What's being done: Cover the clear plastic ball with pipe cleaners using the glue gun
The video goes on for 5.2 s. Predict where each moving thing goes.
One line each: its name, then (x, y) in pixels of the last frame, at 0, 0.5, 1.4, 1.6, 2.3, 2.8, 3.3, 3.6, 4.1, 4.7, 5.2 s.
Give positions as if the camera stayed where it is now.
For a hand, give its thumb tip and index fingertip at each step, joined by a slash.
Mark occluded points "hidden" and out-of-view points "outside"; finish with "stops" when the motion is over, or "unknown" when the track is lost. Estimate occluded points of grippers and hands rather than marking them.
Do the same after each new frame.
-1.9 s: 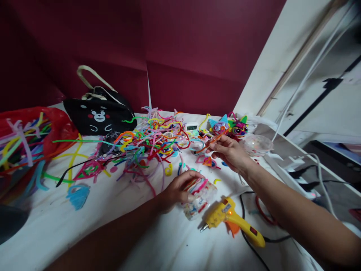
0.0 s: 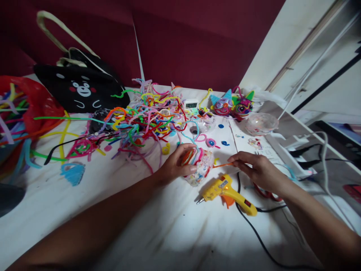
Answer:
clear plastic ball with pipe cleaner rings: (196, 164) (189, 155) (188, 155) (190, 156) (195, 161) (196, 162) (197, 163) (198, 162) (197, 160) (198, 162) (199, 163)
yellow glue gun: (225, 190) (225, 189) (241, 176) (247, 165) (249, 175) (250, 178) (251, 177) (255, 179) (250, 181) (254, 182) (255, 182)
orange pipe cleaner: (227, 165) (230, 150) stops
left hand: (197, 170)/(196, 149) (184, 149)/(187, 141) (184, 150)/(187, 140) (188, 154)/(189, 141) (198, 168)/(194, 147) (195, 160)/(196, 147) (195, 162)/(203, 151) (200, 169)/(202, 148) (203, 172)/(198, 146) (203, 176)/(199, 147) (204, 176)/(199, 148)
right hand: (234, 163)/(228, 163) (238, 200)/(232, 193) (257, 195)/(248, 180) (256, 187)/(255, 170) (238, 187)/(244, 175) (237, 188)/(245, 177) (237, 188)/(244, 179) (240, 189)/(249, 179) (239, 191)/(248, 183) (242, 195)/(254, 180) (242, 195)/(255, 178)

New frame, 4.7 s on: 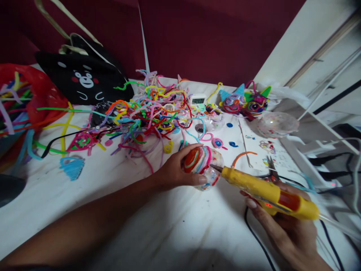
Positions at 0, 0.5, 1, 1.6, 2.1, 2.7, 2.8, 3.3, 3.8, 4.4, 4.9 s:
yellow glue gun: (268, 194) (269, 196) (270, 196) (273, 196) (268, 204) (275, 196) (276, 197) (276, 198) (273, 205) (274, 204) (270, 210)
left hand: (208, 183)/(204, 148) (208, 184)/(204, 149) (208, 185)/(204, 149) (209, 186)/(204, 150) (209, 183)/(204, 149) (211, 190)/(205, 150) (211, 190)/(205, 150) (210, 189)/(205, 150) (209, 187)/(204, 149) stops
right hand: (251, 206)/(266, 191) (251, 206)/(268, 189) (251, 207)/(267, 191) (252, 205)/(270, 192) (252, 209)/(268, 197) (253, 205)/(274, 194) (253, 206)/(274, 194) (253, 207)/(273, 195) (251, 211)/(270, 201) (253, 210)/(269, 201) (249, 211)/(256, 210)

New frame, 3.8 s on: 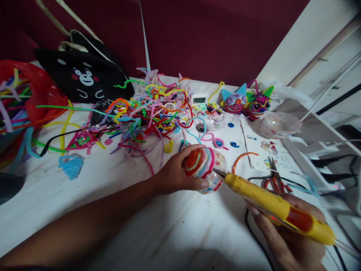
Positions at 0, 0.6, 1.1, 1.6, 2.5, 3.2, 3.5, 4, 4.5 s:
clear plastic ball with pipe cleaner rings: (205, 169) (205, 168) (204, 168) (205, 170) (204, 168) (207, 172) (193, 149) (197, 153) (197, 158)
yellow glue gun: (275, 208) (277, 206) (272, 213) (278, 206) (275, 213) (283, 194) (254, 192) (227, 207) (227, 207)
orange pipe cleaner: (241, 155) (241, 155) (241, 155) (241, 155) (241, 155) (241, 155) (241, 155) (241, 155) (234, 176)
left hand: (210, 189)/(205, 149) (211, 188)/(205, 149) (210, 186)/(203, 148) (212, 190)/(206, 150) (210, 188)/(204, 150) (212, 193)/(207, 152) (199, 162)/(193, 133) (201, 166)/(196, 139) (200, 171)/(199, 142)
right hand: (253, 213)/(272, 204) (254, 212)/(272, 203) (251, 214)/(258, 213) (252, 214)/(271, 203) (254, 215)/(266, 214) (257, 201)/(271, 186) (250, 207)/(251, 199) (252, 193)/(241, 185) (234, 170)/(234, 175)

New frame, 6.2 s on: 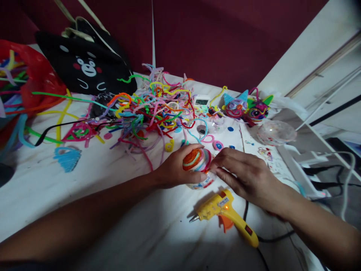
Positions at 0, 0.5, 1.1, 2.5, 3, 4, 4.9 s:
clear plastic ball with pipe cleaner rings: (199, 166) (200, 165) (201, 170) (218, 163) (248, 138) (252, 112) (258, 110)
orange pipe cleaner: (209, 169) (217, 163) (215, 166) (252, 179) (271, 168) (254, 121) (259, 120)
left hand: (206, 178)/(203, 148) (203, 180)/(204, 147) (198, 187)/(208, 152) (230, 195)/(239, 121) (260, 166)/(265, 87) (250, 125)/(243, 82) (259, 121)/(254, 81)
right hand: (214, 172)/(213, 174) (218, 166)/(218, 165) (214, 168)/(216, 168) (240, 165)/(215, 132) (278, 140)/(258, 113) (288, 116)/(273, 93) (290, 115)/(278, 93)

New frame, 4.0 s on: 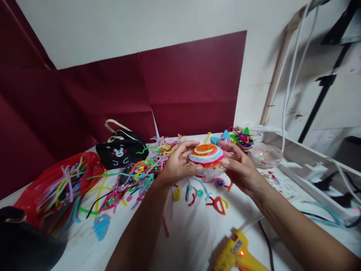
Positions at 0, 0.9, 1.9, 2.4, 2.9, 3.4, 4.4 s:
orange pipe cleaner: (213, 164) (214, 163) (211, 166) (211, 164) (212, 167) (215, 165) (216, 172)
right hand: (220, 161)/(221, 144) (221, 160)/(222, 143) (219, 162)/(221, 144) (218, 162)/(221, 144) (216, 167)/(217, 148) (218, 166)/(218, 157) (219, 167)/(211, 154)

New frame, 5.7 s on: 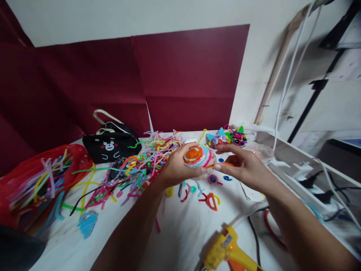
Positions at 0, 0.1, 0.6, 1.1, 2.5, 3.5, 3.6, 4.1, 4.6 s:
clear plastic ball with pipe cleaner rings: (199, 160) (198, 159) (196, 154) (203, 164) (205, 190) stops
yellow glue gun: (228, 248) (228, 248) (228, 248) (233, 257) (269, 203) hidden hidden hidden hidden
orange pipe cleaner: (212, 166) (216, 164) (228, 158) (236, 177) (233, 195) (236, 207) (235, 207) (237, 217) (242, 215)
left hand: (206, 171)/(200, 147) (205, 170)/(199, 145) (202, 166)/(194, 138) (208, 183)/(199, 147) (209, 207)/(203, 176) (211, 207)/(205, 177) stops

